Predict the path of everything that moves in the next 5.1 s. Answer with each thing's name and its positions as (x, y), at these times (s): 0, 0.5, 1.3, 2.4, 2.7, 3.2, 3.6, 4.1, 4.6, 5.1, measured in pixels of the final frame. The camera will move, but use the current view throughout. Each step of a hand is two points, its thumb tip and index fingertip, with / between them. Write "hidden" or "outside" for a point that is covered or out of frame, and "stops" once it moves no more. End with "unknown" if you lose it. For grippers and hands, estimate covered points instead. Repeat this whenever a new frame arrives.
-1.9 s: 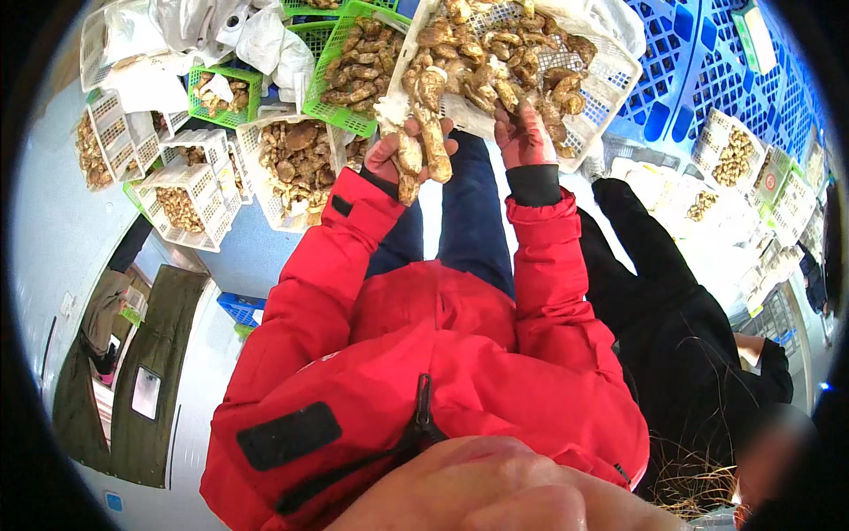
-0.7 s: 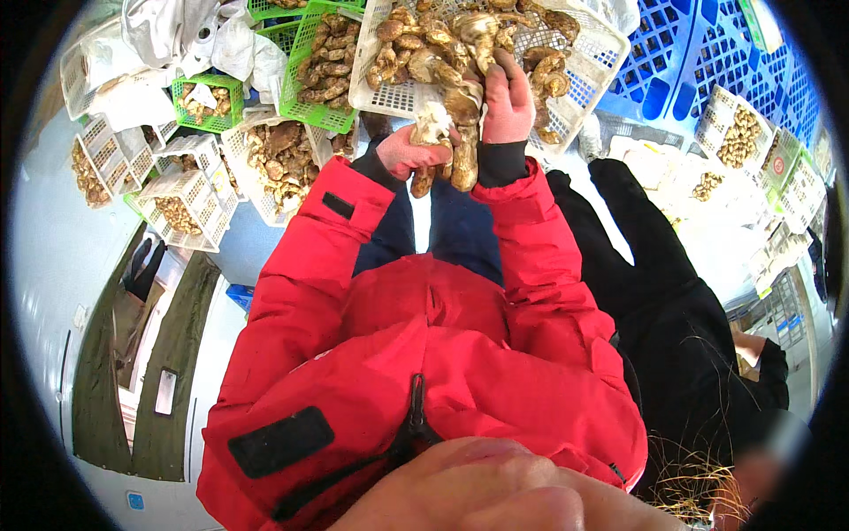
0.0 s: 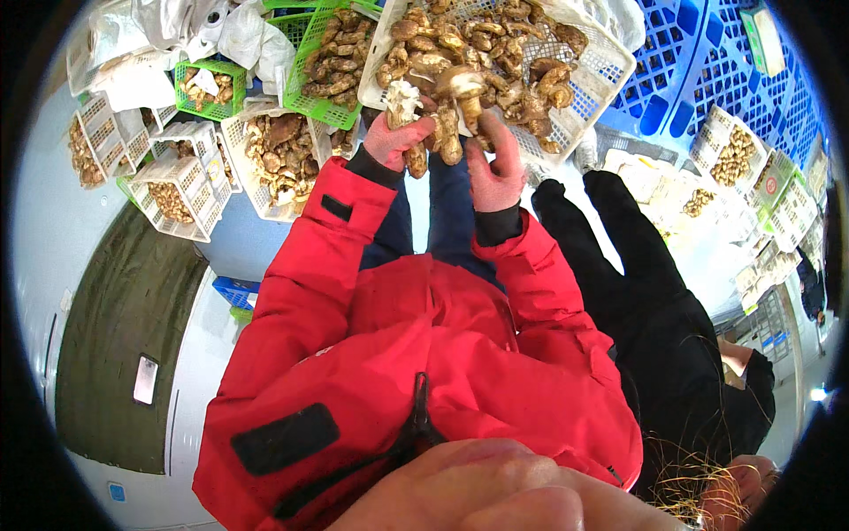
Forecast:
bunch of mushrooms with a broken white end: (413, 122) (384, 144) (314, 276) (304, 259) (312, 259) (332, 258) (365, 290) (319, 327) (307, 292) (291, 266)
long-stemmed brown mushroom: (464, 96) (435, 108) (332, 210) hidden hidden hidden hidden hidden hidden hidden
long-stemmed brown mushroom: (447, 130) (416, 141) (327, 222) hidden hidden hidden hidden hidden hidden hidden
large wide-capped mushroom: hidden hidden hidden (563, 303) (563, 303) (573, 247) (419, 288) (290, 345) (280, 312) (316, 191)
left hand: (421, 128)/(423, 96) (408, 146)/(401, 128) (309, 274)/(318, 258) (296, 254)/(304, 240) (306, 251)/(309, 237) (327, 250)/(335, 237) (366, 291)/(369, 262) (298, 319)/(329, 305) (289, 283)/(308, 269) (275, 258)/(284, 249)
right hand: (473, 145)/(486, 119) (435, 155)/(451, 130) (344, 233)/(350, 208) (371, 192)/(369, 178) (506, 233)/(521, 216) (574, 196)/(602, 173) (460, 223)/(452, 176) (356, 328)/(328, 250) (307, 275)/(314, 265) (324, 191)/(334, 183)

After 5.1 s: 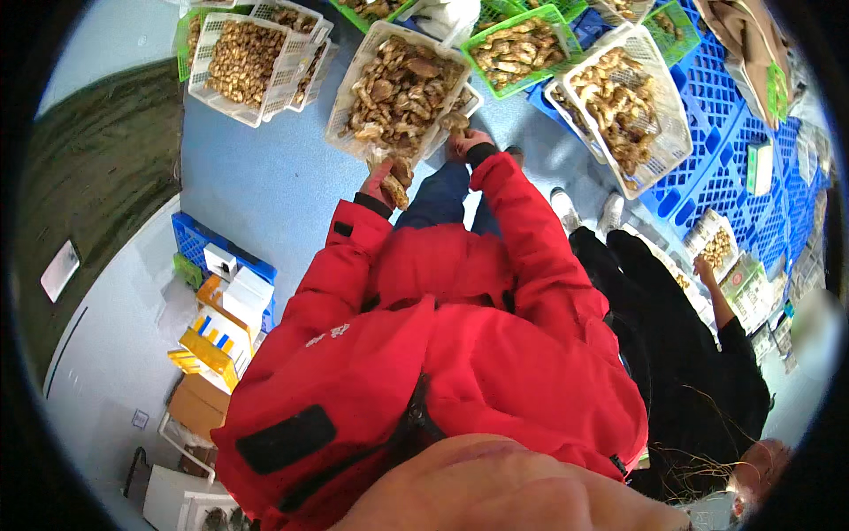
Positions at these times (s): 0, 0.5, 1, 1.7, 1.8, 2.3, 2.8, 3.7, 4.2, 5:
bunch of mushrooms with a broken white end: (393, 178) (392, 175) (403, 138) (393, 169) (378, 187) (341, 273) (287, 353) (211, 354) (235, 371) (274, 375)
left hand: (384, 159)/(394, 157) (378, 162)/(390, 157) (386, 127)/(400, 117) (370, 163)/(396, 145) (358, 183)/(382, 162) (317, 268)/(327, 256) (285, 362)/(279, 348) (243, 365)/(238, 357) (253, 361)/(250, 356) (287, 404)/(282, 401)
right hand: (450, 134)/(456, 136) (409, 146)/(407, 147) (411, 136)/(417, 117) (407, 164)/(408, 145) (397, 189)/(396, 170) (422, 157)/(402, 145) (290, 357)/(273, 351) (205, 354)/(211, 354) (228, 371)/(232, 370) (271, 377)/(274, 375)

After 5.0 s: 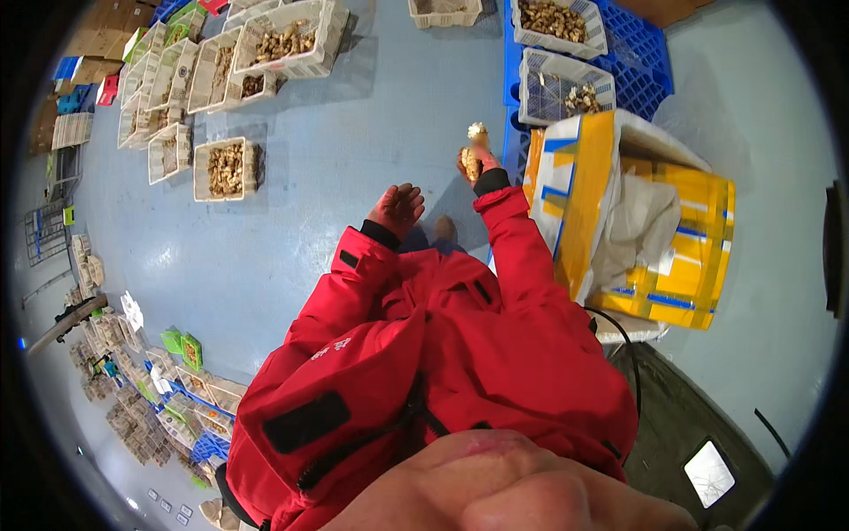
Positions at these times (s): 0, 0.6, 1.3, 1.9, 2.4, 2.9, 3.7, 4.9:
bunch of mushrooms with a broken white end: (474, 154) (545, 20) hidden hidden hidden hidden hidden hidden
left hand: (395, 185)/(412, 187) (455, 17)/(462, 22) (540, 48)/(542, 57) (465, 197)/(447, 199) (376, 304)/(364, 298) (328, 395)/(319, 385) (388, 450)/(381, 447) (472, 472)/(467, 471)
right hand: (483, 144)/(478, 148) (577, 18)/(580, 27) (556, 62)/(551, 63) (447, 217)/(449, 211) (358, 318)/(370, 310) (315, 323)/(318, 319) (375, 411)/(377, 411) (446, 466)/(442, 466)

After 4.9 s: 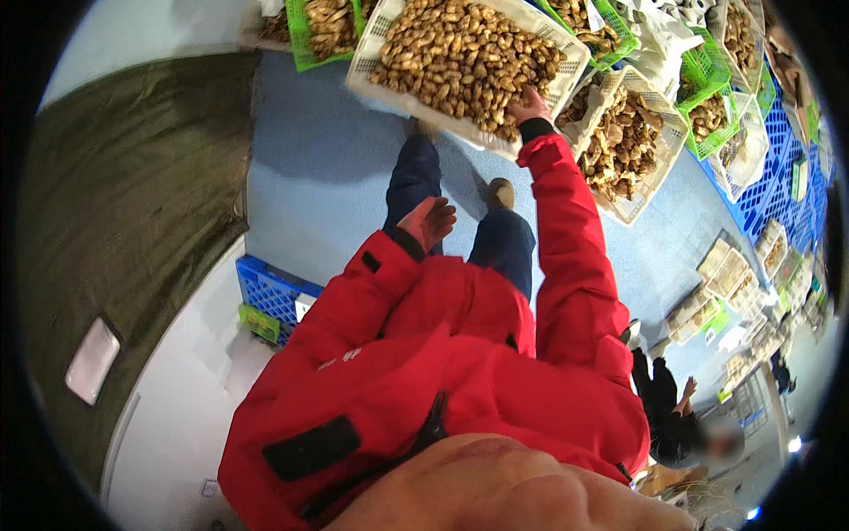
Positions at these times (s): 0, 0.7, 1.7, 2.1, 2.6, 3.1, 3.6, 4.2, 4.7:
small stubby mushroom: hidden hidden hidden hidden hidden hidden (486, 103) (406, 88) (412, 79)
left hand: (424, 198)/(439, 203) (391, 149)/(401, 158) (389, 125)/(399, 135) (388, 126)/(397, 135) (391, 126)/(400, 136) (390, 128)/(399, 138) (417, 116)/(424, 126) (402, 80)/(411, 86) (408, 71)/(418, 75)
right hand: (510, 102)/(522, 84) (466, 89)/(470, 78) (448, 80)/(466, 68) (480, 67)/(486, 62) (442, 94)/(441, 80) (490, 98)/(494, 85) (482, 98)/(482, 99) (463, 81)/(472, 69) (473, 73)/(466, 67)

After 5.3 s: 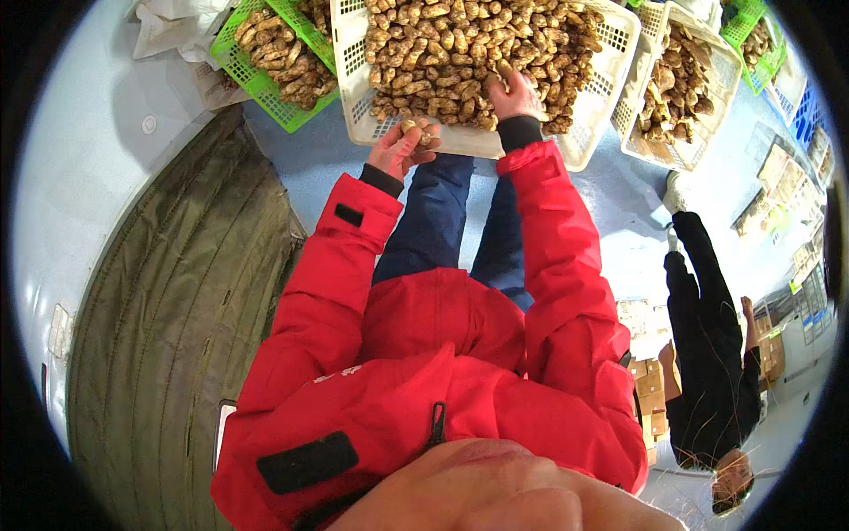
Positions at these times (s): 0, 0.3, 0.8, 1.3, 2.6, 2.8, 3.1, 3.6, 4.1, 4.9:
left hand: (415, 129)/(425, 124) (413, 125)/(423, 123) (393, 111)/(408, 109) (440, 121)/(452, 119) (349, 61)/(330, 47) (424, 45)/(421, 20) (446, 27)/(436, 10) (406, 92)/(405, 83) (414, 104)/(417, 92) (422, 95)/(428, 92)
right hand: (488, 82)/(500, 70) (467, 75)/(471, 62) (500, 66)/(516, 64) (551, 44)/(559, 28) (541, 96)/(556, 84) (543, 104)/(551, 95) (527, 107)/(534, 97) (503, 77)/(508, 65) (495, 53)/(494, 42) outside

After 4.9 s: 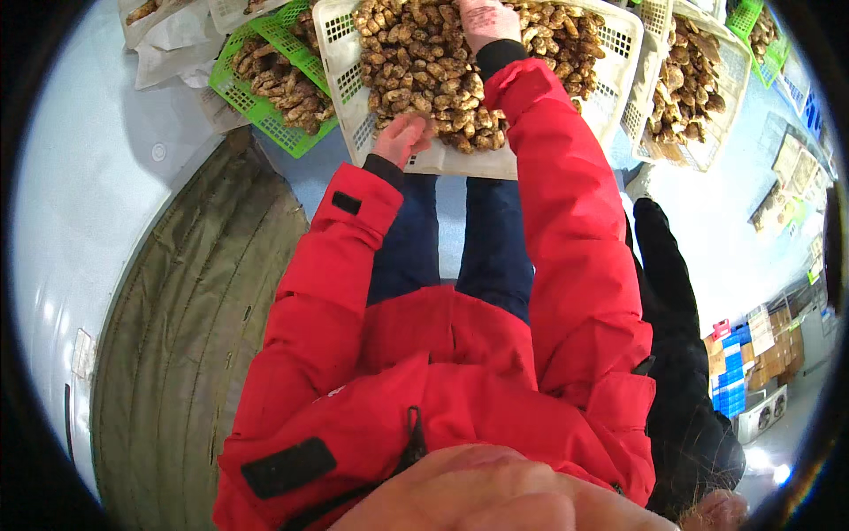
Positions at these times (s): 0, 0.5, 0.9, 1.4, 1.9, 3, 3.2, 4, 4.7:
small pale-stemmed mushroom: hidden hidden (465, 21) (464, 87) (478, 79) (415, 128) (416, 114) hidden hidden
left hand: (418, 116)/(425, 111) (428, 106)/(435, 97) (410, 93)/(419, 86) (415, 84)/(439, 55) (437, 110)/(442, 82) (417, 129)/(415, 121) (409, 119)/(416, 110) (421, 100)/(445, 94) (431, 100)/(448, 97)
right hand: (480, 7)/outside (462, 10)/outside (477, 26)/(469, 20) (478, 94)/(469, 86) (481, 88)/(481, 67) (570, 31)/(585, 22) (519, 47)/(527, 37) (569, 64)/(571, 48) (534, 75)/(536, 61)

